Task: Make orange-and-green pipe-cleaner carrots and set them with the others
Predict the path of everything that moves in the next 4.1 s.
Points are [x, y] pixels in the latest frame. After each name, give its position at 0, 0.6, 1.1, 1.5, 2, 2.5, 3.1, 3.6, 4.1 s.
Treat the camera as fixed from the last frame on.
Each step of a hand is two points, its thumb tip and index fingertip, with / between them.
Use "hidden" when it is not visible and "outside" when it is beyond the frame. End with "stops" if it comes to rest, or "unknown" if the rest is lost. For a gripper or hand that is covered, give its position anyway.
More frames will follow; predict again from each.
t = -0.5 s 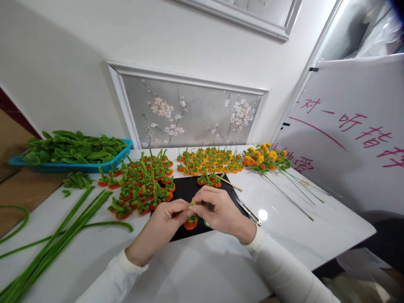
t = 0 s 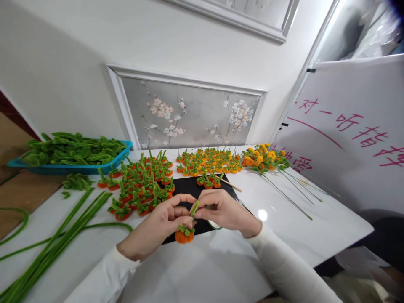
left hand: [195, 217]/[196, 202] [193, 219]/[192, 209] [196, 226]/[195, 205] [198, 221]/[194, 208] [196, 223]/[195, 202] [197, 219]/[197, 199] [195, 221]/[195, 202] [191, 209]/[195, 200] [193, 220]/[198, 202]

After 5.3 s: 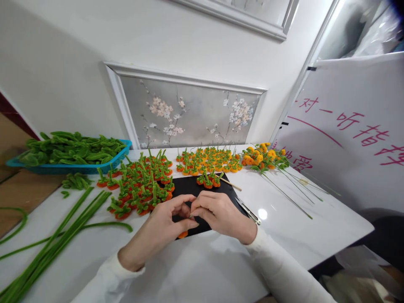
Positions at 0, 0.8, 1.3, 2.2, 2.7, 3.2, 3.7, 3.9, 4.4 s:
orange-and-green pipe-cleaner carrot: [182, 234] [180, 238] [175, 241] [176, 237] [172, 231] hidden hidden hidden hidden
left hand: [197, 220]/[197, 201] [194, 219]/[196, 197] [193, 227]/[196, 204] [190, 222]/[197, 201] [187, 212]/[192, 198] [189, 217]/[197, 199] [187, 221]/[196, 199] [189, 218]/[197, 203] [186, 217]/[197, 200]

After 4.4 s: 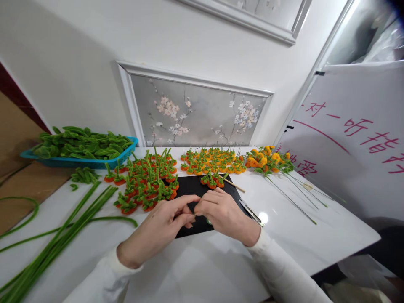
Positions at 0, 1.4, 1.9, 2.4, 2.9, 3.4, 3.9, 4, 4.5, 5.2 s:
orange-and-green pipe-cleaner carrot: hidden [181, 241] [194, 235] [197, 240] [194, 247] [195, 245] [196, 247] [195, 246] [188, 239] [185, 236]
green floral tape roll: [209, 221] [214, 217] [225, 211] [211, 210] stops
small metal scissors: [252, 213] [252, 213] [250, 206] [248, 200] [208, 227] [203, 220] [202, 215] [203, 213] [239, 206] [247, 211]
left hand: [191, 214]/[202, 198] [197, 216]/[198, 203] [202, 211]/[194, 209] [200, 214]/[196, 209] [199, 214]/[196, 213] [201, 214]/[194, 217] [202, 218]/[196, 221] [201, 216]/[195, 219] [199, 214]/[194, 201] [194, 213]/[193, 194]
right hand: [201, 208]/[197, 216] [201, 207]/[200, 209] [219, 199]/[212, 189] [247, 207]/[247, 212] [210, 218]/[205, 239] [207, 216]/[203, 237] [205, 212]/[204, 234] [209, 210]/[204, 230] [245, 210]/[240, 210] [197, 209]/[198, 212]

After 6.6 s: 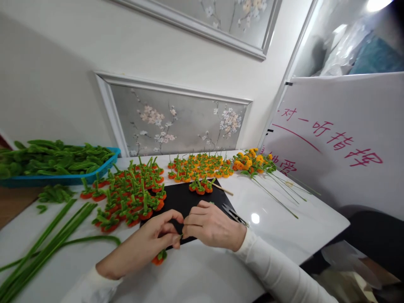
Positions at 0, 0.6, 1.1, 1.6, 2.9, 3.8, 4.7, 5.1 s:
orange-and-green pipe-cleaner carrot: [159, 257] [173, 229] [163, 228] [176, 226] [162, 247] [165, 255] [184, 225] [167, 249]
left hand: [179, 236]/[185, 226] [179, 228]/[180, 232] [177, 225]/[182, 222] [177, 226]/[176, 218] [183, 228]/[180, 235] [186, 233]/[180, 248] [188, 226]/[183, 235] [187, 224]/[184, 243]
right hand: [185, 232]/[187, 234] [186, 229]/[187, 212] [183, 223]/[185, 226] [182, 224]/[181, 224] [184, 220]/[182, 226] [187, 221]/[185, 230] [189, 216]/[187, 223] [187, 217]/[186, 224]

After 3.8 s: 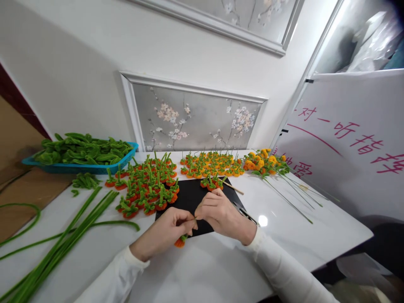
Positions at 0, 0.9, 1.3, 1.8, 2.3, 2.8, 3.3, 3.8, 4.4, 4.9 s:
orange-and-green pipe-cleaner carrot: [181, 241] [197, 215] [182, 235] [191, 236] [189, 232] [197, 205] [192, 173] [183, 177] stops
left hand: [200, 223]/[194, 236] [201, 216]/[196, 225] [201, 214]/[197, 232] [199, 208]/[206, 222] [201, 214]/[201, 223] [186, 197]/[193, 196] [197, 212]/[201, 212] [197, 215]/[203, 216] [200, 212]/[204, 214] [198, 203]/[202, 207]
right hand: [200, 212]/[198, 220] [202, 208]/[200, 214] [201, 208]/[200, 215] [200, 206]/[199, 212] [197, 208]/[197, 210] [207, 187]/[208, 191] [197, 161]/[197, 164] [183, 169]/[182, 172] [201, 157]/[198, 158] [233, 201]/[233, 203]

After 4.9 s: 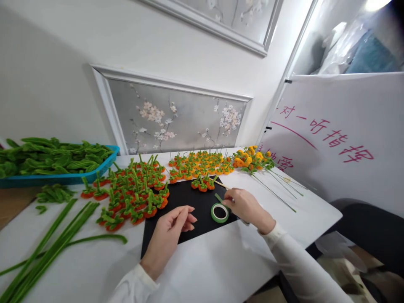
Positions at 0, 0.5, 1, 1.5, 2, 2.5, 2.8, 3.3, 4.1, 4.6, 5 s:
green floral tape roll: [219, 213] [201, 214] [191, 208] [194, 216] [199, 225] [200, 228] [202, 230] [214, 226] [215, 220] stops
orange-and-green pipe-cleaner carrot: [195, 183] [195, 183] [195, 183] [195, 183] [195, 183] [195, 183] [195, 183] [195, 184] [190, 191] [182, 218] [182, 220]
left hand: [190, 209]/[195, 212] [191, 210]/[191, 210] [187, 211]/[184, 203] [187, 217]/[185, 206] [179, 211]/[180, 206] [181, 214]/[184, 216] [183, 215]/[186, 221] [194, 184]/[197, 180] [193, 186]/[194, 186] [187, 210]/[185, 210] [186, 212]/[187, 210]
right hand: [225, 201]/[225, 203] [203, 204]/[200, 206] [192, 208]/[188, 191] [193, 208]/[186, 196] [195, 219]/[183, 202] [188, 231]/[188, 220] [186, 223]/[185, 223] [194, 215]/[196, 220] [196, 208]/[199, 213] stops

